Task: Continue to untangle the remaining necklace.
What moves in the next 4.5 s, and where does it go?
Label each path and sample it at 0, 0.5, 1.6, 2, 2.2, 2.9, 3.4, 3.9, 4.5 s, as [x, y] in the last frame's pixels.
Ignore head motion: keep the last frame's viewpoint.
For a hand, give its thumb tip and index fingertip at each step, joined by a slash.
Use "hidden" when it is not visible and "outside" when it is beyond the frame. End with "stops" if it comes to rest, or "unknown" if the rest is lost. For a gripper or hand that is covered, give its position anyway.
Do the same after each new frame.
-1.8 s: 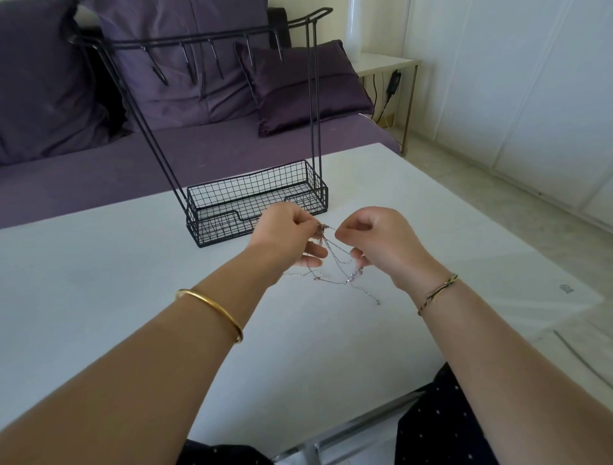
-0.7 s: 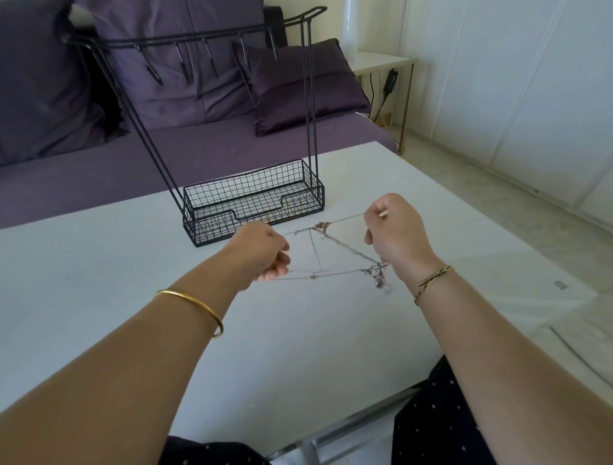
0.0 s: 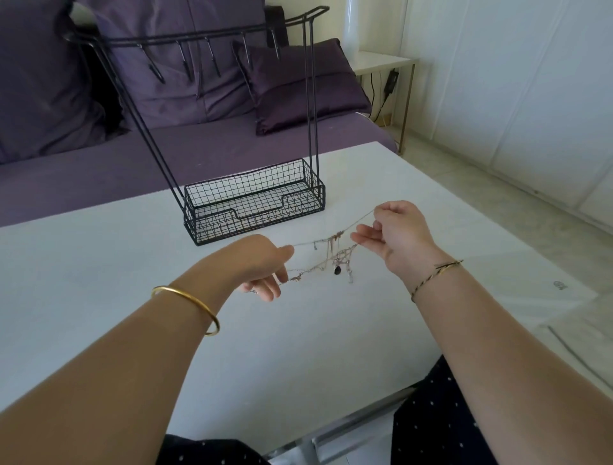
tangled thin chain necklaces: [333, 253] [318, 278] [340, 273] [333, 263] [332, 264] [332, 261] [331, 257] [331, 258] [324, 259]
left hand: [289, 247]/[285, 282] [255, 283]/[256, 292] [324, 266]/[328, 276] [342, 252]/[342, 249] [344, 245]/[342, 245] [334, 235]/[328, 235] [310, 226]/[307, 228] [334, 225]/[333, 228] [327, 215]/[331, 221]
right hand: [378, 217]/[375, 211] [352, 249]/[348, 248] [353, 267]/[354, 272] [360, 231]/[352, 232] [365, 232]/[349, 236] [334, 233]/[337, 236] [352, 224]/[352, 229] [356, 218]/[354, 216] [333, 229]/[337, 226]

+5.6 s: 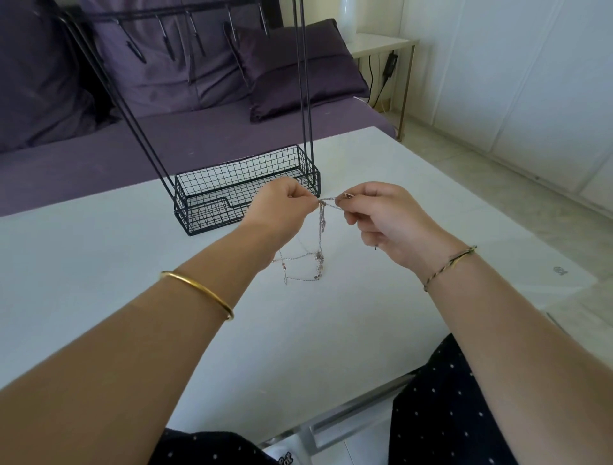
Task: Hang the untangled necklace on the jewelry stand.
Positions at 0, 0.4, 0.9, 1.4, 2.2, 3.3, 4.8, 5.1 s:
left hand: [315, 197]/[315, 203] [313, 205]/[319, 214] [318, 206]/[316, 211] [326, 213]/[327, 212] [315, 211]/[321, 224] [318, 213]/[322, 210] [301, 199]/[310, 206] [300, 206]/[314, 203]
right hand: [339, 203]/[338, 204] [345, 213]/[341, 206] [328, 207]/[326, 213] [333, 211]/[332, 224] [335, 215]/[328, 210] [336, 211]/[332, 221] [349, 214]/[348, 213] [351, 213]/[348, 214]

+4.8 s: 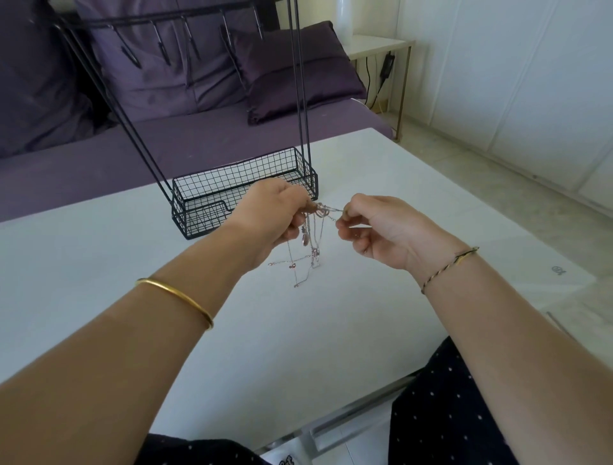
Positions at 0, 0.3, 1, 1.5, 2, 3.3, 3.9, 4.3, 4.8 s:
left hand: [298, 202]/[307, 209] [297, 209]/[310, 206] [302, 207]/[307, 206] [296, 200]/[299, 201] [299, 208]/[303, 209] [290, 185]/[298, 182] [290, 186]/[295, 204] [305, 199]/[294, 219] [285, 207]/[288, 211]
right hand: [346, 217]/[345, 215] [348, 215]/[345, 216] [345, 205]/[345, 204] [336, 210]/[336, 214] [335, 194]/[335, 199] [340, 214]/[319, 211] [340, 202]/[333, 208] [351, 192]/[348, 193] [332, 223]/[332, 224]

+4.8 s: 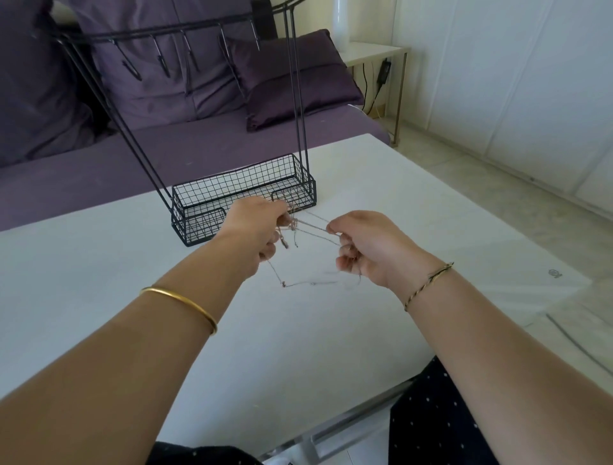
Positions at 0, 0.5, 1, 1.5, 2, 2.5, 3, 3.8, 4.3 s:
tangled thin chain necklaces: [305, 238] [307, 240] [309, 259] [318, 265] [317, 259] [320, 260] [324, 261] stops
left hand: [283, 214]/[287, 218] [271, 207]/[274, 208] [304, 202]/[303, 227] [292, 219]/[302, 226] [277, 221]/[288, 220] [297, 231]/[298, 230] [298, 229]/[301, 227] [292, 245]/[313, 221] [293, 243]/[318, 217]
right hand: [329, 230]/[329, 231] [331, 242]/[334, 243] [323, 220]/[321, 218] [310, 227]/[315, 231] [330, 218]/[326, 221] [337, 219]/[342, 223] [337, 226]/[338, 226] [335, 226]/[332, 222] [312, 235]/[309, 235]

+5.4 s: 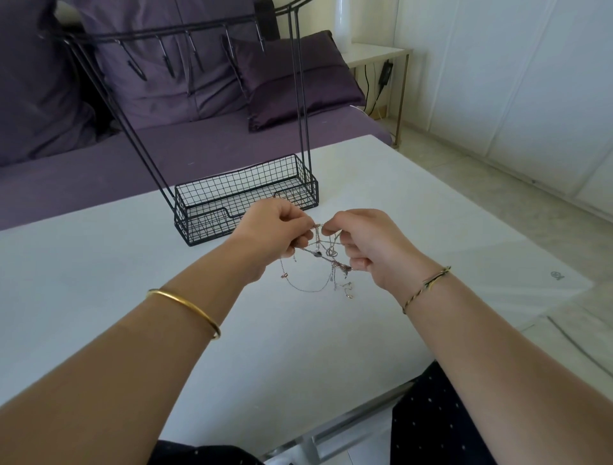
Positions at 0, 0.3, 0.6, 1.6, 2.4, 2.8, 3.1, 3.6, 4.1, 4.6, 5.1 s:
tangled thin chain necklaces: [329, 260] [330, 263] [329, 263] [327, 259] [327, 261] [331, 265] [326, 267] [328, 267] [348, 252] [345, 261] [345, 257]
left hand: [308, 222]/[310, 227] [317, 229]/[321, 228] [317, 224]/[318, 228] [314, 217]/[317, 230] [323, 223]/[319, 219] [324, 233]/[322, 232] [317, 230]/[319, 234] [316, 234]/[314, 233] [293, 238]/[309, 245] [327, 256]/[317, 227] [310, 251]/[326, 250]
right hand: [329, 231]/[327, 234] [334, 227]/[336, 231] [335, 225]/[336, 233] [324, 218]/[322, 230] [329, 217]/[324, 224] [327, 224]/[325, 231] [323, 232]/[323, 236] [327, 230]/[325, 241] [356, 213]/[352, 220] [346, 216]/[348, 222] [355, 215]/[359, 220]

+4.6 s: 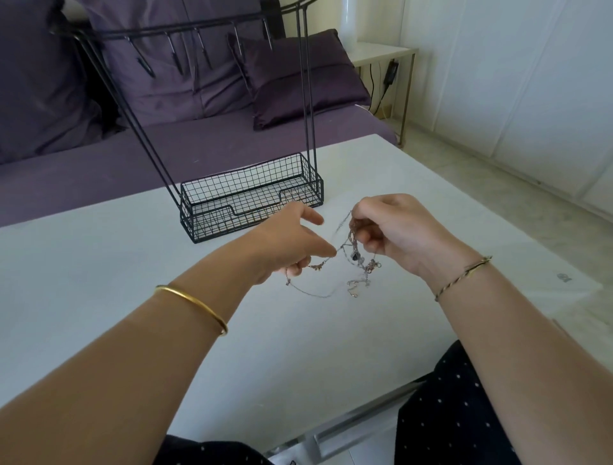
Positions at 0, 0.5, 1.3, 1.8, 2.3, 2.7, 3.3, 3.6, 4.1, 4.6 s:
tangled thin chain necklaces: [351, 260] [351, 256] [338, 249] [335, 253] [333, 252] [334, 252] [329, 253] stops
left hand: [333, 255]/[322, 225] [315, 250]/[332, 248] [316, 227]/[319, 229] [331, 233]/[326, 238] [316, 223]/[321, 233] [322, 216]/[338, 240] [308, 208]/[338, 230] [301, 203]/[330, 224] [302, 209]/[323, 229] [303, 212]/[318, 231]
right hand: [352, 215]/[354, 220] [361, 214]/[365, 219] [348, 220]/[369, 220] [341, 217]/[359, 213] [345, 223]/[351, 213] [345, 205]/[342, 210] [343, 227]/[337, 223] [334, 230]/[337, 227] [327, 217]/[337, 223] [325, 203]/[322, 218]

